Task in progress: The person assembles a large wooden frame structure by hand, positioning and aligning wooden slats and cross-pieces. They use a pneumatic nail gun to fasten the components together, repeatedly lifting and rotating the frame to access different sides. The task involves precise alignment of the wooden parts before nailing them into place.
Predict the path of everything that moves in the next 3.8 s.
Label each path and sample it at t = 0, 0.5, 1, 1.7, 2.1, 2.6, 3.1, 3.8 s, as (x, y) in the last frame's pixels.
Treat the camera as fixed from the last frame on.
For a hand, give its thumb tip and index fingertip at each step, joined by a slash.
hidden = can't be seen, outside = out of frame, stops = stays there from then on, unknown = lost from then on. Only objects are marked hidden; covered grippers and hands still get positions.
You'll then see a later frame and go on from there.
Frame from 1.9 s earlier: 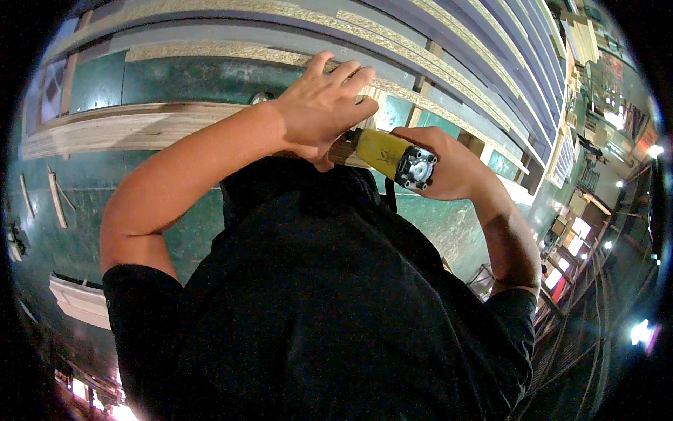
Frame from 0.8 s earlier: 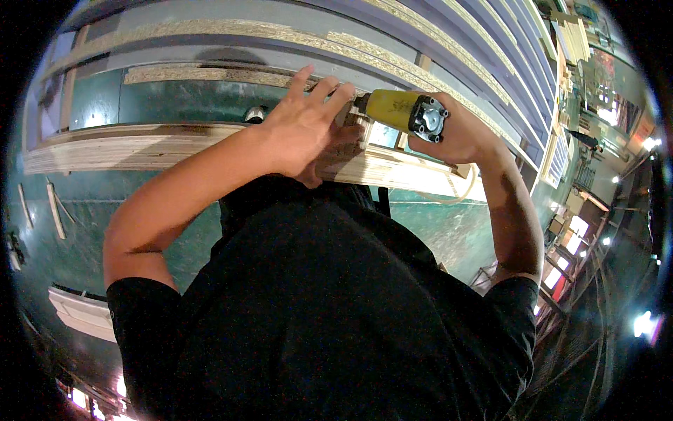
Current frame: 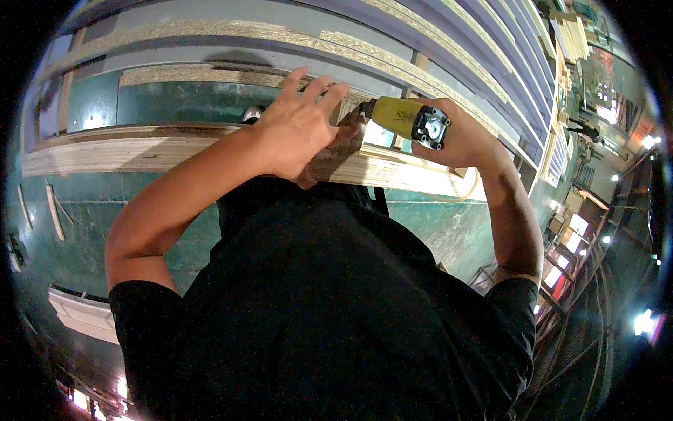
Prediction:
yellow pneumatic nail gun: (406, 119) (477, 175) (485, 198) (483, 192) (484, 195) (500, 178) (490, 156) (496, 166)
left hand: (311, 166)/(351, 126) (369, 170)/(400, 117) (429, 190)/(473, 163) (428, 186)/(462, 155) (430, 187)/(460, 156) (430, 184)/(460, 156) (433, 186)/(458, 155) (433, 192)/(453, 159)
right hand: (414, 152)/(407, 109) (479, 197)/(481, 161) (488, 208)/(485, 192) (485, 206)/(484, 190) (486, 213)/(481, 184) (499, 195)/(505, 169) (493, 178)/(493, 152) (497, 182)/(495, 158)

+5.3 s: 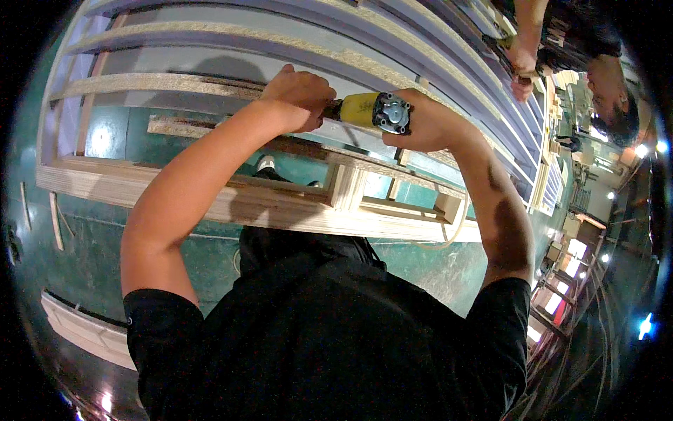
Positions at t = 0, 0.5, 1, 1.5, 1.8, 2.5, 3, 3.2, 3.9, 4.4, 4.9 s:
yellow pneumatic nail gun: (372, 112) (410, 129) (502, 185) (494, 178) (492, 178) (501, 196) (393, 258) (365, 252) (233, 229) (140, 267) (91, 254)
left hand: (312, 118)/(318, 105) (315, 115)/(317, 100) (437, 173)/(454, 146) (455, 165)/(463, 158) (455, 166)/(461, 160) (451, 167)/(459, 157) (418, 208)/(411, 200) (295, 257)/(290, 247) (32, 172)/(33, 163) (53, 105)/(60, 82) (49, 107)/(65, 95)
right hand: (385, 141)/(382, 101) (420, 159)/(417, 124) (503, 201)/(507, 180) (497, 195)/(499, 174) (496, 195)/(497, 172) (498, 214)/(499, 201) (390, 266)/(386, 254) (356, 259)/(358, 253) (228, 221)/(230, 216) (134, 266)/(136, 267) (84, 259)/(86, 252)

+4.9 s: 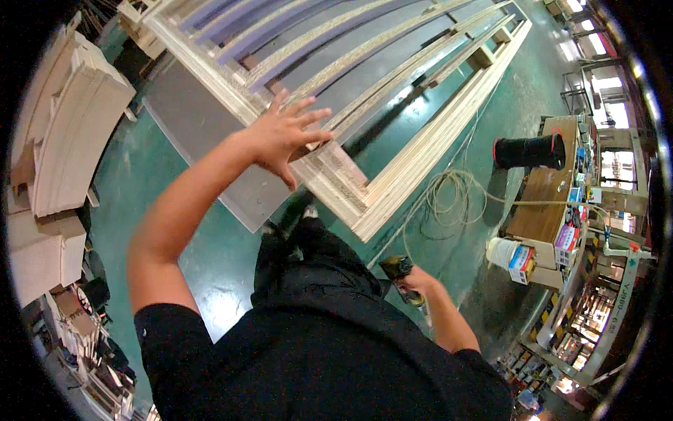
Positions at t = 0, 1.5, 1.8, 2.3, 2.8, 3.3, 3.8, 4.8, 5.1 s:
yellow pneumatic nail gun: (399, 273) (352, 171) (351, 175) (320, 126) (303, 121) (306, 126) (298, 98) (264, 82) (269, 88)
left hand: (289, 182)/(326, 135) (295, 177)/(341, 143) (293, 180)/(342, 143) (263, 142)/(308, 103) (266, 142)/(305, 107) (265, 144)/(304, 108) (234, 119)/(276, 75) (241, 116)/(274, 79) (243, 116)/(277, 78)
right hand: (396, 285)/(392, 278) (344, 195)/(347, 180) (341, 199)/(344, 183) (315, 152)/(316, 137) (294, 147)/(296, 126) (295, 149)/(299, 131) (290, 123)/(292, 106) (255, 102)/(257, 89) (257, 111)/(263, 96)

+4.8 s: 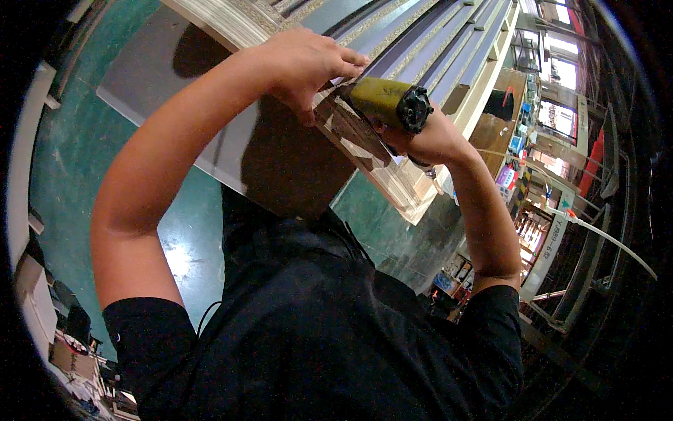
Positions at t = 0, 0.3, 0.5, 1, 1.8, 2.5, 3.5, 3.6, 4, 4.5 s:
yellow pneumatic nail gun: (387, 102) (388, 109) (381, 118) (390, 120) (382, 115) (342, 71) (336, 59) (336, 65) outside outside
left hand: (305, 112)/(357, 73) (305, 111)/(357, 71) (299, 108)/(353, 68) (308, 122)/(361, 72) (304, 122)/(357, 73) (239, 69)/(316, 23) (245, 61)/(307, 23) (244, 63)/(309, 22) (197, 24)/outside (201, 27)/outside
right hand: (377, 128)/(366, 102) (379, 138)/(371, 111) (376, 151)/(372, 130) (388, 148)/(383, 121) (381, 145)/(377, 125) (340, 92)/(339, 77) (334, 89)/(331, 67) (335, 95)/(330, 72) (265, 23)/(266, 6) (245, 6)/outside

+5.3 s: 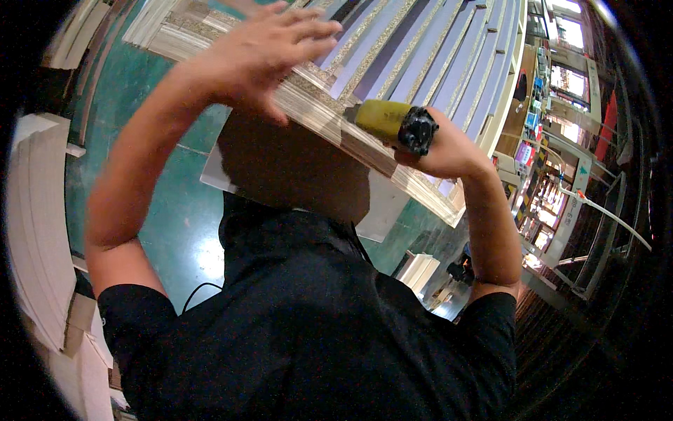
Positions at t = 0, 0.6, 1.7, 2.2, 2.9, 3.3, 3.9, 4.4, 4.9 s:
yellow pneumatic nail gun: (394, 123) (336, 60) (407, 133) (391, 126) (388, 119) (386, 235) (361, 269) (379, 253) (423, 210)
left hand: (262, 106)/(331, 41) (253, 97)/(313, 24) (248, 95)/(306, 22) (245, 95)/(318, 21) (245, 93)/(316, 20) (258, 98)/(310, 23) (437, 232)/(453, 222) (432, 213)/(441, 207) (452, 196)/(458, 180)
right hand: (389, 148)/(377, 118) (327, 103)/(313, 67) (404, 163)/(401, 143) (395, 153)/(386, 127) (390, 149)/(385, 127) (401, 248)/(394, 228) (358, 274)/(360, 266) (376, 253)/(376, 253) (419, 214)/(420, 212)

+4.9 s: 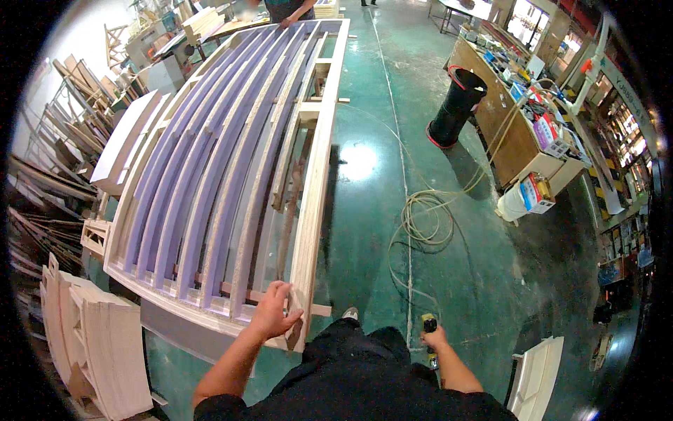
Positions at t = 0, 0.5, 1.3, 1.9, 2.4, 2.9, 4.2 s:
yellow pneumatic nail gun: (429, 326) (454, 285) (477, 87) (465, 88) hidden hidden hidden
left hand: (300, 312)/(291, 289) (380, 227)/(376, 225) (387, 155)/(386, 159) (422, 204)/(426, 208) (427, 219)/(428, 225) (383, 314)/(387, 314) (157, 350)/(159, 349)
right hand: (423, 334)/(427, 331) (449, 277)/(452, 278) (475, 93)/(475, 94) (471, 83)/(468, 84) (406, 130)/(403, 129) (353, 255)/(346, 257) (221, 327)/(215, 303)

